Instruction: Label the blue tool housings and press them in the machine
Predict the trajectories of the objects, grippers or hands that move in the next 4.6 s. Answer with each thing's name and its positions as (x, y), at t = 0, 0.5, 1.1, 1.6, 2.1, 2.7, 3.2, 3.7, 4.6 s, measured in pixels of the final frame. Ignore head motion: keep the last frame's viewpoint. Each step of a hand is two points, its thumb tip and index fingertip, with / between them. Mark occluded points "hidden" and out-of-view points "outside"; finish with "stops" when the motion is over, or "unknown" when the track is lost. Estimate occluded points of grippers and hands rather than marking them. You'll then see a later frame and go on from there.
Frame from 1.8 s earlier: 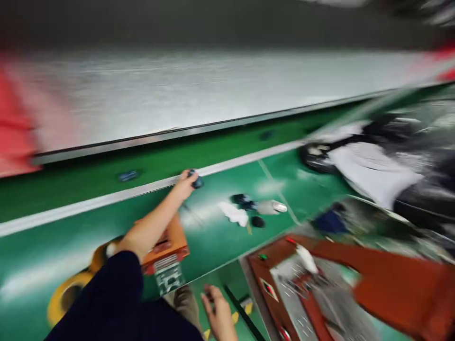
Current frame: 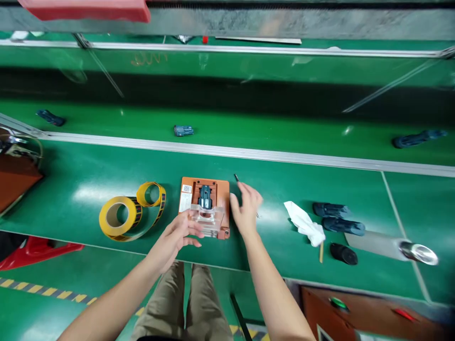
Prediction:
blue tool housing: (183, 131) (182, 132) (143, 128) (133, 130) stops
black tweezers: (242, 189) (244, 195) (247, 197) (246, 196) (246, 197) (262, 196) (235, 185) (187, 168) (235, 185)
left hand: (187, 221)/(196, 215) (186, 138)/(185, 126) (152, 134)/(140, 123) (124, 230)/(124, 215) (148, 202)/(151, 193) (159, 162)/(159, 159) (159, 186)/(156, 182) (160, 192)/(158, 193) (187, 210)/(185, 199)
right hand: (230, 199)/(235, 184) (247, 205)/(251, 198) (246, 204)/(252, 199) (246, 205)/(251, 200) (246, 207)/(250, 202) (258, 208)/(263, 204) (220, 186)/(221, 184) (172, 176)/(175, 174) (219, 194)/(221, 192)

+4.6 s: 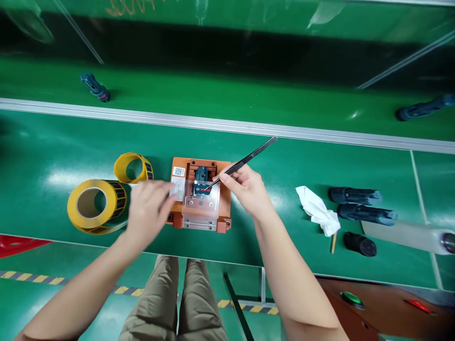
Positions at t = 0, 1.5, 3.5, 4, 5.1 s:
blue tool housing: (202, 180) (202, 180) (189, 287) hidden hidden
black tweezers: (242, 163) (288, 173) (281, 215) stops
left hand: (176, 198)/(174, 184) (205, 209)/(202, 181) (151, 303)/(175, 260) unknown
right hand: (220, 175)/(222, 174) (260, 176)/(261, 171) outside/(195, 313) unknown

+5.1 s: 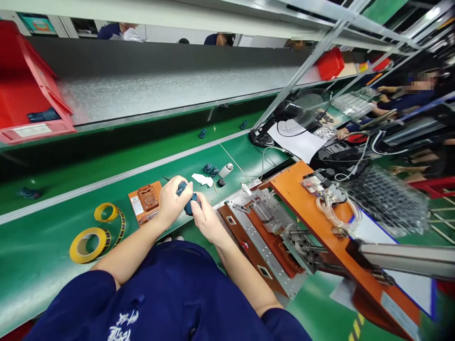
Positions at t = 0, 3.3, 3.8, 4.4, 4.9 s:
blue tool housing: (187, 197) (253, 263) (244, 258) (243, 256) (251, 250)

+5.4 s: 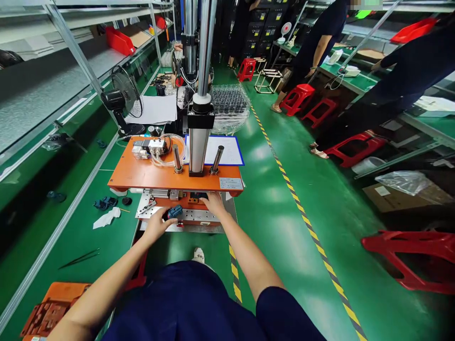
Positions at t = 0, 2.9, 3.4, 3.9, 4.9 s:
blue tool housing: (199, 196) outside outside stops
blue tool housing: (56, 196) (56, 196) (56, 196) (51, 221) (30, 329)
left hand: (175, 219)/(172, 209) outside (16, 259)/(12, 253) (50, 209)/(47, 209) (10, 328)/(31, 316)
right hand: (200, 197)/(201, 193) (108, 298)/(110, 295) unknown

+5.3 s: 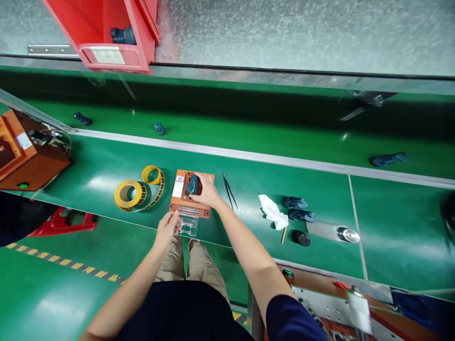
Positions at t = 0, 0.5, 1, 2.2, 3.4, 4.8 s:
black tweezers: (230, 190) (230, 190) (230, 189) (177, 167) (215, 176) (233, 179)
clear hinged jig cover: (187, 225) (186, 227) (193, 199) stops
left hand: (177, 210)/(180, 214) (174, 225)/(175, 219) (184, 191)/(185, 189) (155, 185)/(154, 186) (188, 212)/(191, 203) (195, 210)/(195, 190)
right hand: (190, 197)/(193, 175) (186, 196)/(192, 174) (228, 196)/(235, 191) (164, 174)/(168, 170) (201, 182)/(204, 180) (219, 179)/(222, 178)

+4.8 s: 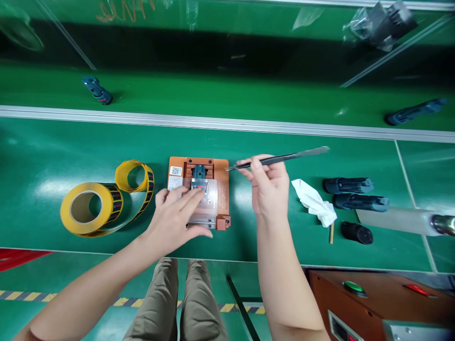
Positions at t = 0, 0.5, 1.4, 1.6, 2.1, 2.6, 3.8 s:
black tweezers: (279, 159) (253, 178) (250, 180) stops
clear hinged jig cover: (202, 201) (206, 223) (202, 198) (202, 199) (201, 255) (195, 243) (195, 243)
left hand: (206, 222)/(202, 187) (201, 231)/(202, 212) (194, 201)/(199, 179) (195, 197)/(198, 183) (183, 267)/(203, 262) (185, 235)/(189, 218) unknown
right hand: (249, 164)/(251, 161) (249, 189)/(253, 183) (249, 189)/(254, 184) (248, 189)/(253, 184) (218, 198)/(206, 192) (209, 192)/(197, 185) unknown

